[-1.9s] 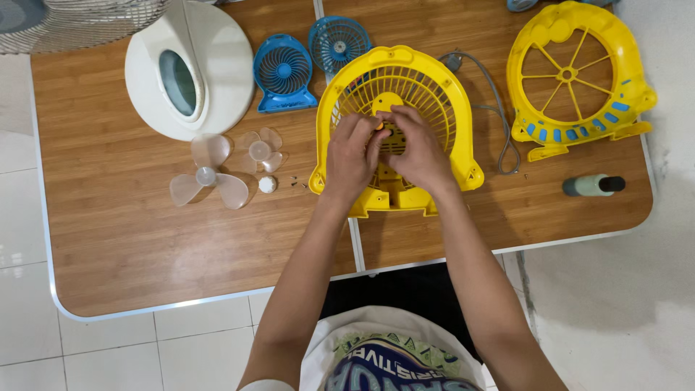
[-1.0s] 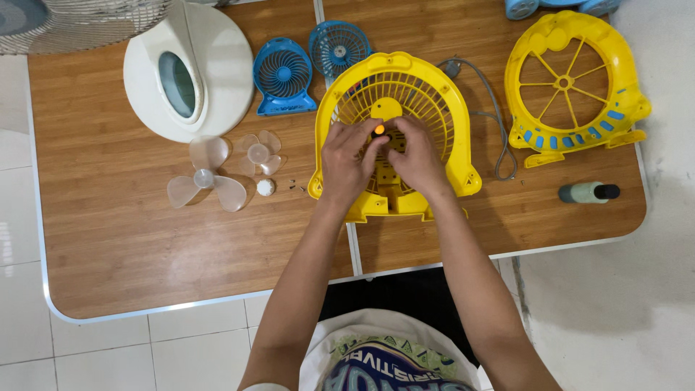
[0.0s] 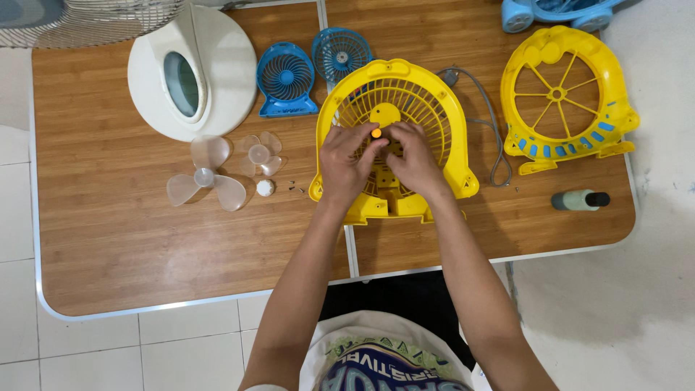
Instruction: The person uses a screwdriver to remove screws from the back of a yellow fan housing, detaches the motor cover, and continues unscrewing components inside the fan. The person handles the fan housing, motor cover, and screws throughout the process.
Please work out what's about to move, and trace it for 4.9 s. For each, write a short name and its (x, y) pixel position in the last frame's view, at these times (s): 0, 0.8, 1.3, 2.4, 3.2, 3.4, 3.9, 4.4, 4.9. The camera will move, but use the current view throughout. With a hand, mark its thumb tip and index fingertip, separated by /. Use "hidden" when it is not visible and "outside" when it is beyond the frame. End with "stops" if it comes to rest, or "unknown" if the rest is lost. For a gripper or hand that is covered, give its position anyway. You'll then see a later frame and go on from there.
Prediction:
left hand: (385, 143)/(375, 125) (378, 139)/(372, 124) (374, 134)/(376, 116) (395, 152)/(380, 134) (387, 144)/(379, 131) (395, 150)/(374, 139) (372, 143)/(378, 123) stops

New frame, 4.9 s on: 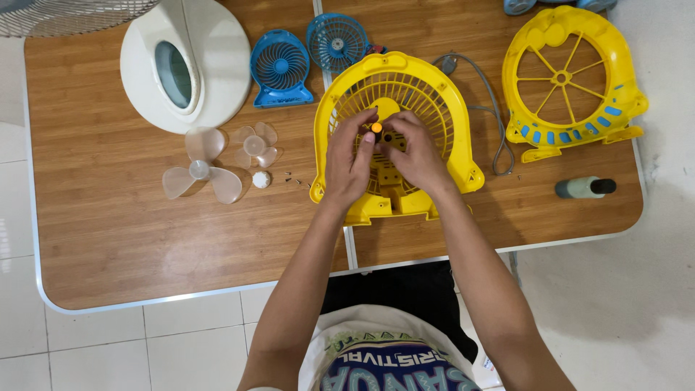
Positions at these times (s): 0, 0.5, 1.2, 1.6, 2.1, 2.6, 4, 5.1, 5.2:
left hand: (372, 134)/(373, 111) (376, 136)/(374, 120) (369, 142)/(376, 115) (377, 138)/(371, 121) (373, 139)/(373, 114) (387, 141)/(369, 128) (376, 141)/(378, 118) stops

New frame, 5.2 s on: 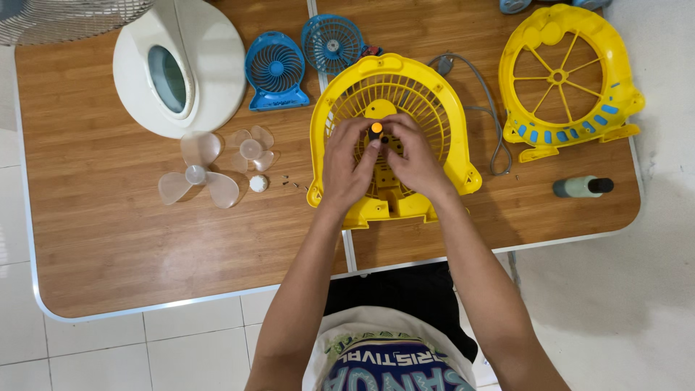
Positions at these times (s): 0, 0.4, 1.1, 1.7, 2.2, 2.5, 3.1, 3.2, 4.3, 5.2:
black and orange screwdriver: (377, 130) (378, 133) (376, 130) (377, 131) (400, 123) (397, 124) (408, 129) stops
left hand: (376, 142)/(374, 122) (387, 146)/(366, 127) (377, 140)/(374, 121) (382, 141)/(373, 124) (400, 135)/(397, 113) (398, 134)/(395, 114) (403, 138)/(412, 114) (403, 139)/(413, 114) (405, 145)/(410, 122) (403, 141)/(409, 121)
right hand: (383, 148)/(376, 129) (380, 150)/(380, 127) (389, 144)/(380, 124) (415, 142)/(400, 123) (409, 140)/(413, 122) (403, 142)/(407, 130) (406, 144)/(412, 129) (405, 144)/(412, 130) (407, 146)/(412, 137) (404, 144)/(413, 136)

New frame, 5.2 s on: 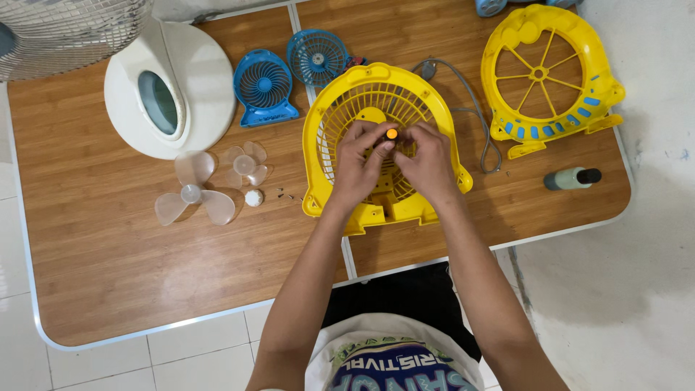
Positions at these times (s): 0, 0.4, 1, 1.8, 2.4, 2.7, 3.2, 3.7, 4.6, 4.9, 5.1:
black and orange screwdriver: (392, 136) (393, 134) (392, 134) (398, 136) (407, 141) (401, 141) stops
left hand: (391, 144)/(395, 125) (380, 136)/(390, 118) (395, 144)/(396, 124) (401, 146)/(401, 126) (412, 153)/(408, 126) (402, 147)/(410, 121) (397, 142)/(401, 124) (404, 143)/(394, 123) (410, 148)/(399, 127) (397, 144)/(401, 119) (395, 144)/(403, 124)
right hand: (393, 147)/(401, 139) (395, 148)/(394, 136) (396, 147)/(395, 131) (407, 147)/(395, 130) (406, 148)/(404, 140) (397, 147)/(394, 129) (396, 146)/(399, 133) (403, 146)/(400, 134) stops

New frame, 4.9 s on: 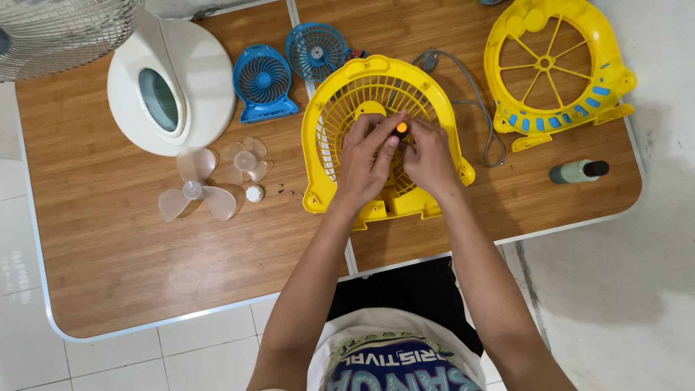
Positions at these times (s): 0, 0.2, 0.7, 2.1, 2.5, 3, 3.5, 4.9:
left hand: (397, 140)/(401, 114) (396, 140)/(403, 119) (406, 141)/(405, 119) (391, 137)/(395, 118) (399, 142)/(395, 121) (392, 137)/(392, 119) (388, 132)/(385, 117) (386, 139)/(394, 115)

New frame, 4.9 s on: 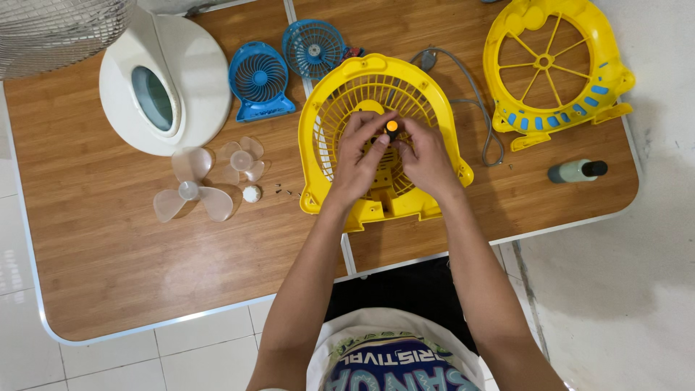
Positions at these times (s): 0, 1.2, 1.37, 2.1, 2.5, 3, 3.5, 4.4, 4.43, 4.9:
black and orange screwdriver: (392, 129) (397, 135) (397, 133) (396, 130) (396, 126) (397, 126) (400, 127) (373, 124) (369, 121) (354, 84)
left hand: (386, 139)/(394, 115) (403, 147)/(393, 124) (400, 145)/(395, 117) (399, 143)/(389, 124) (391, 140)/(394, 115) (390, 135)/(386, 115) (389, 136)/(385, 116) (380, 131)/(368, 118) (377, 130)/(364, 116) (353, 94)/(348, 61)
right hand: (399, 143)/(391, 121) (400, 147)/(405, 130) (404, 144)/(402, 127) (402, 142)/(401, 127) (398, 143)/(393, 125) (397, 141)/(400, 126) (398, 142)/(396, 127) (399, 149)/(393, 124) (398, 149)/(393, 125) (392, 122)/(386, 95)

